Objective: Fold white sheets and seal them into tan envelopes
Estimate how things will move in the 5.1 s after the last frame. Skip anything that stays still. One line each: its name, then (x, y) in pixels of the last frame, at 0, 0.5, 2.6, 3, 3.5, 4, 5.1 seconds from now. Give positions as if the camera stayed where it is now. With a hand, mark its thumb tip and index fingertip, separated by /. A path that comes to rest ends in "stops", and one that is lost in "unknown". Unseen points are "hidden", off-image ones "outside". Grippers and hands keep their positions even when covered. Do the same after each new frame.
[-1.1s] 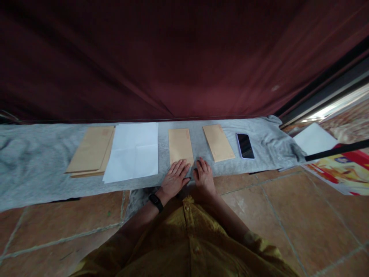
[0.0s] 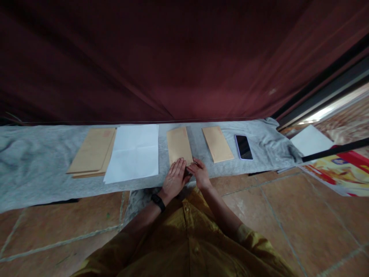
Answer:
left hand: (188, 176)/(186, 162) (180, 162)/(181, 148) unknown
right hand: (191, 163)/(193, 161) (189, 160)/(187, 156) (193, 165)/(194, 159) (184, 176)/(181, 167) (183, 179)/(181, 168) (184, 181)/(181, 170) (189, 180)/(188, 167)

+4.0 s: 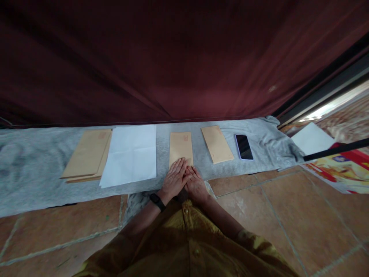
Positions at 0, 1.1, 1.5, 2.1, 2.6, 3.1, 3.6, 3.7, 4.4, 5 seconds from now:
left hand: (190, 176)/(188, 161) (187, 181)/(187, 166) (186, 182)/(186, 167) (182, 183)/(179, 166) (181, 183)/(180, 168) (175, 180)/(175, 170) (175, 170)/(172, 161) (176, 169)/(172, 160) (176, 168)/(170, 160) (185, 168)/(181, 168)
right hand: (183, 183)/(180, 172) (188, 182)/(186, 169) (192, 181)/(189, 169) (193, 180)/(191, 169) (185, 183)/(184, 171) (191, 181)/(190, 169) (192, 180)/(190, 169) (192, 180)/(190, 169) (192, 180)/(190, 170) (191, 174)/(187, 165)

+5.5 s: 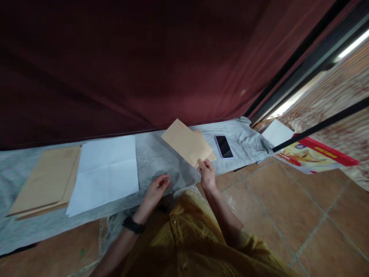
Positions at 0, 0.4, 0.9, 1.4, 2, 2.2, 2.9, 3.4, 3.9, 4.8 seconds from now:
tan envelope: (187, 143) (201, 146) stops
left hand: (171, 180)/(170, 178) (170, 183)/(171, 180) (170, 184)/(171, 181) (170, 184)/(171, 181) (170, 185)/(171, 182) (170, 185)/(171, 182) (170, 185)/(171, 182) (181, 174)/(182, 169) (196, 167)/(197, 157) (200, 173)/(200, 161)
right hand: (199, 160)/(200, 166) (204, 162)/(210, 167) (206, 159)/(210, 165) (205, 159)/(206, 164) (204, 158)/(205, 164) (204, 158)/(204, 164) (205, 159)/(204, 165) (215, 159)/(215, 153) stops

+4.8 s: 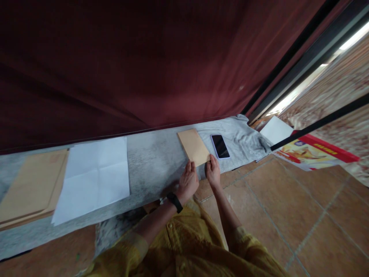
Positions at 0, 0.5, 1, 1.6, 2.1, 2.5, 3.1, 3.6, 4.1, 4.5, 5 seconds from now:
creased white paper sheet: (95, 176) (95, 176) (95, 176) (95, 176) (95, 176) (95, 176) (95, 176) (94, 175) (97, 177) (137, 177) (154, 174)
left hand: (194, 175)/(195, 162) (195, 176)/(196, 164) (190, 180)/(192, 168) (125, 199)/(118, 185) (122, 202)/(116, 189) (122, 201)/(115, 189) (122, 201)/(116, 189) (122, 199)/(116, 188) (116, 204)/(122, 187) (155, 207)/(162, 192) (134, 189)/(132, 179)
right hand: (209, 163)/(210, 155) (209, 163)/(209, 155) (209, 165)/(211, 156) (172, 183)/(167, 174) (164, 183)/(158, 178) (145, 190)/(137, 187) (134, 195)/(127, 192) (128, 193)/(123, 195) (130, 181)/(128, 186) (158, 171)/(158, 170) (171, 165)/(172, 166)

